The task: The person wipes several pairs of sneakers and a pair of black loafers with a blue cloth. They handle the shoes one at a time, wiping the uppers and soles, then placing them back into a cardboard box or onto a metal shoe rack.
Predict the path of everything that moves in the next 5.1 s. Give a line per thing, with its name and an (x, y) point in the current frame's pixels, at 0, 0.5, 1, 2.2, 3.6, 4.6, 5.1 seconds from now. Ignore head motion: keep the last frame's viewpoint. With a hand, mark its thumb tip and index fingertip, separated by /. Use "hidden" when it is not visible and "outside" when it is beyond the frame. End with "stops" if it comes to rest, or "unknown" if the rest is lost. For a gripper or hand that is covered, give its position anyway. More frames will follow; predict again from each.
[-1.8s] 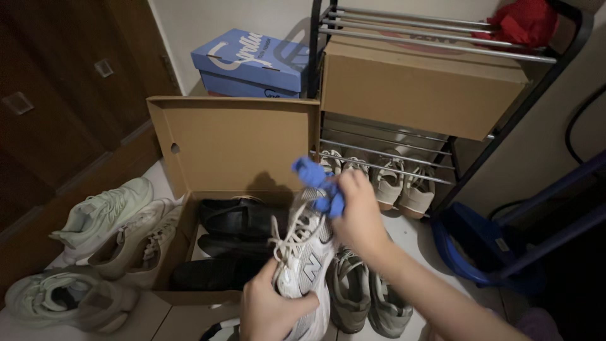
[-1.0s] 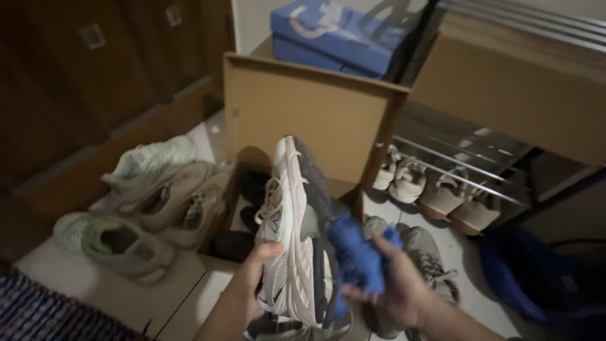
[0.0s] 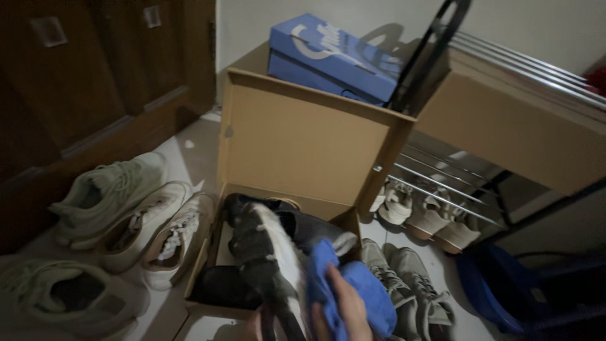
white New Balance sneaker: (273, 270) (271, 274) (288, 270) (304, 279) (318, 251) (295, 287) (294, 283)
blue cloth: (350, 289) (317, 290) (311, 259) (352, 235) (326, 297) (331, 262) (323, 254)
left hand: (287, 300)/(297, 281) (284, 310)/(291, 287) (284, 308)/(292, 283) (306, 277)/(311, 274) (304, 314)/(292, 269) (293, 310)/(281, 291) (289, 301)/(284, 290)
right hand: (323, 300)/(326, 271) (303, 308)/(303, 293) (313, 285)/(313, 267) (354, 276)/(350, 247) (332, 339)/(344, 284) (321, 281)/(331, 260) (333, 276)/(328, 259)

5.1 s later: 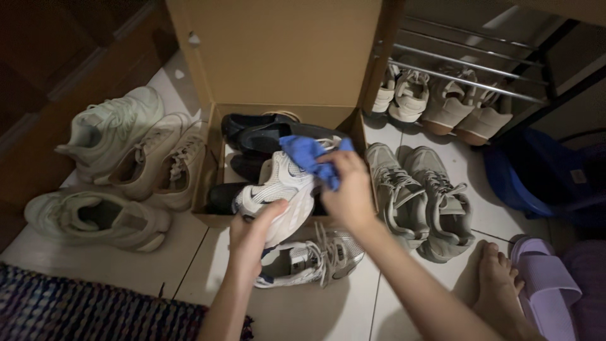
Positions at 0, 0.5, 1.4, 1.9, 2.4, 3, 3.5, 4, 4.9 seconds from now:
white New Balance sneaker: (286, 189) (289, 184) (286, 189) (295, 173) (308, 203) (315, 209) (319, 201) (301, 193) (289, 176)
blue cloth: (312, 157) (319, 155) (299, 176) (403, 133) (323, 150) (301, 161) (317, 146) (310, 142) (401, 132)
left hand: (280, 205)/(279, 197) (278, 206)/(272, 192) (289, 216)/(276, 197) (295, 225)/(264, 179) (295, 239)/(297, 197) (298, 249)/(308, 208) (299, 249)/(310, 209) (283, 237)/(287, 195) (284, 219)/(256, 177)
right hand: (325, 180)/(317, 161) (342, 181)/(343, 154) (317, 213)/(308, 182) (407, 142)/(422, 131) (328, 174)/(325, 155) (330, 178)/(310, 159) (341, 153)/(331, 135) (331, 163)/(324, 144) (424, 135)/(418, 116)

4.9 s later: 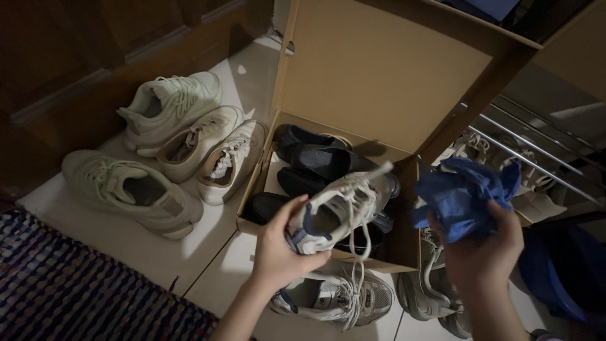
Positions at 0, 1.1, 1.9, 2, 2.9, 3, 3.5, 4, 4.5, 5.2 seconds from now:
white New Balance sneaker: (341, 208) (318, 195) (314, 202) (316, 187) (318, 201) (316, 202) (317, 208) (319, 205) (240, 217) (249, 261)
blue cloth: (464, 197) (333, 216) (330, 197) (317, 224) (358, 171) (359, 172) (363, 177) (412, 209) (344, 294) (357, 292)
left hand: (327, 252)/(306, 200) (300, 226)/(290, 221) (296, 222)/(291, 217) (291, 219)/(287, 213) (304, 219)/(291, 206) (302, 218)/(290, 208) (309, 224)/(294, 209) (295, 233)/(279, 206) (187, 249)/(177, 220) (206, 318)/(189, 258)
right hand: (493, 208)/(485, 186) (333, 249)/(334, 215) (340, 216)/(335, 191) (333, 249)/(323, 220) (372, 173)/(366, 149) (375, 171)/(367, 147) (383, 185)/(380, 157) (428, 214)/(436, 188) (318, 305)/(325, 274) (325, 333)/(344, 325)

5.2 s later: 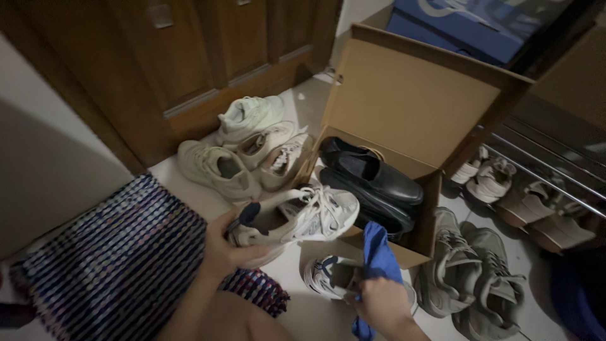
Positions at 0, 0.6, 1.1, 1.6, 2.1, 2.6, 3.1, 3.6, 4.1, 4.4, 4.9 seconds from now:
white New Balance sneaker: (295, 218) (323, 241) (292, 227) (276, 229) (296, 249) (332, 253) (338, 258) (347, 180) (462, 185) (531, 201) (525, 217)
white New Balance sneaker: (348, 282) (348, 282) (348, 282) (363, 294) (370, 302) (349, 303) (347, 307) (381, 239) outside outside outside
blue cloth: (377, 270) (377, 293) (334, 304) (342, 303) (367, 293) (330, 302) (416, 247) (432, 281) stops
left hand: (264, 249)/(256, 210) (282, 257)/(291, 215) (243, 240)/(253, 204) (230, 244)/(237, 212) (255, 256)/(265, 227) (297, 250)/(309, 225) (317, 274)/(321, 259) (327, 209)/(325, 191) (546, 150)/(514, 146) outside/(598, 160) (577, 188)/(555, 187)
right hand: (347, 300)/(364, 299) (354, 302)/(357, 275) (336, 259)/(332, 260) (312, 302)/(326, 270) (336, 320)/(343, 299) (306, 303)/(313, 291) (431, 229)/(430, 225) (462, 238)/(457, 232) (560, 249)/outside outside outside

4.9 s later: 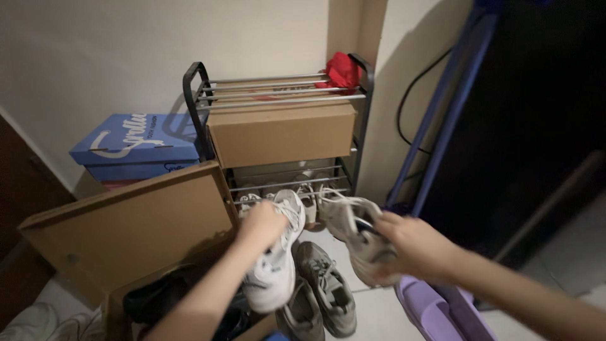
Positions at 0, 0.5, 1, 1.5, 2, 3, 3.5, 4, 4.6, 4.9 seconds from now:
white New Balance sneaker: (275, 256) (302, 220) (305, 208) (293, 201) (296, 193) (302, 194) (302, 196) (310, 210) (322, 206) (331, 197)
white New Balance sneaker: (360, 237) (343, 207) (336, 186) (330, 187) (337, 183) (330, 187) (331, 185) (335, 186) (343, 186) (344, 170)
left hand: (279, 220)/(275, 222) (306, 198)/(298, 198) (322, 185)/(308, 179) (301, 220)/(291, 191) (310, 198)/(295, 188) (314, 197)/(300, 188) (318, 203)/(295, 185) (337, 236)/(311, 218) (347, 235)/(314, 200) (336, 281)/(319, 259)
right hand: (382, 280)/(380, 237) (354, 251)/(357, 223) (337, 214)/(339, 192) (338, 213)/(338, 191) (341, 201)/(345, 179) (327, 193)/(336, 176) (328, 194)/(334, 173) (339, 218)/(329, 192) (352, 236)/(336, 197) (371, 220)/(347, 195)

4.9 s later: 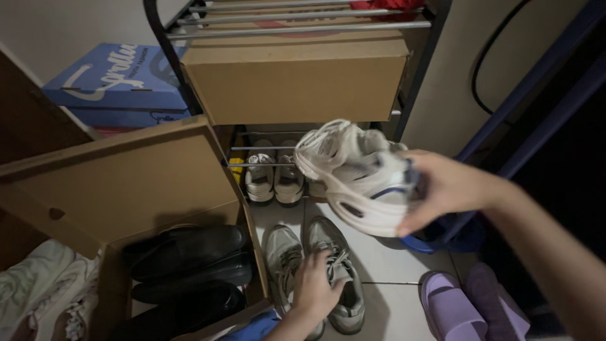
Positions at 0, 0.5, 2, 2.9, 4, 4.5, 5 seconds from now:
white New Balance sneaker: (355, 182) (383, 250) (374, 299) (370, 259) stops
white New Balance sneaker: (381, 147) (409, 223) (405, 280) (393, 242) stops
brown ANTA shoebox with black loafers: (151, 232) (151, 232) (151, 232) (185, 275) (181, 251) (164, 249) (174, 245)
grey-green sneaker: (338, 275) (327, 262) (320, 259) (320, 239) stops
grey-green sneaker: (287, 270) (293, 284) (292, 294) (294, 259) stops
left hand: (346, 278)/(330, 247) (308, 253)/(305, 255) (311, 259)/(312, 235) (83, 309)/(104, 323) (40, 231)/(40, 229) (11, 224)/(14, 222) (51, 216)/(48, 212)
right hand: (408, 233)/(378, 184) (436, 302)/(400, 248) (407, 332)/(403, 329) (243, 260)/(265, 244) (273, 256)/(269, 240) (266, 255)/(262, 239) (255, 256)/(262, 233)

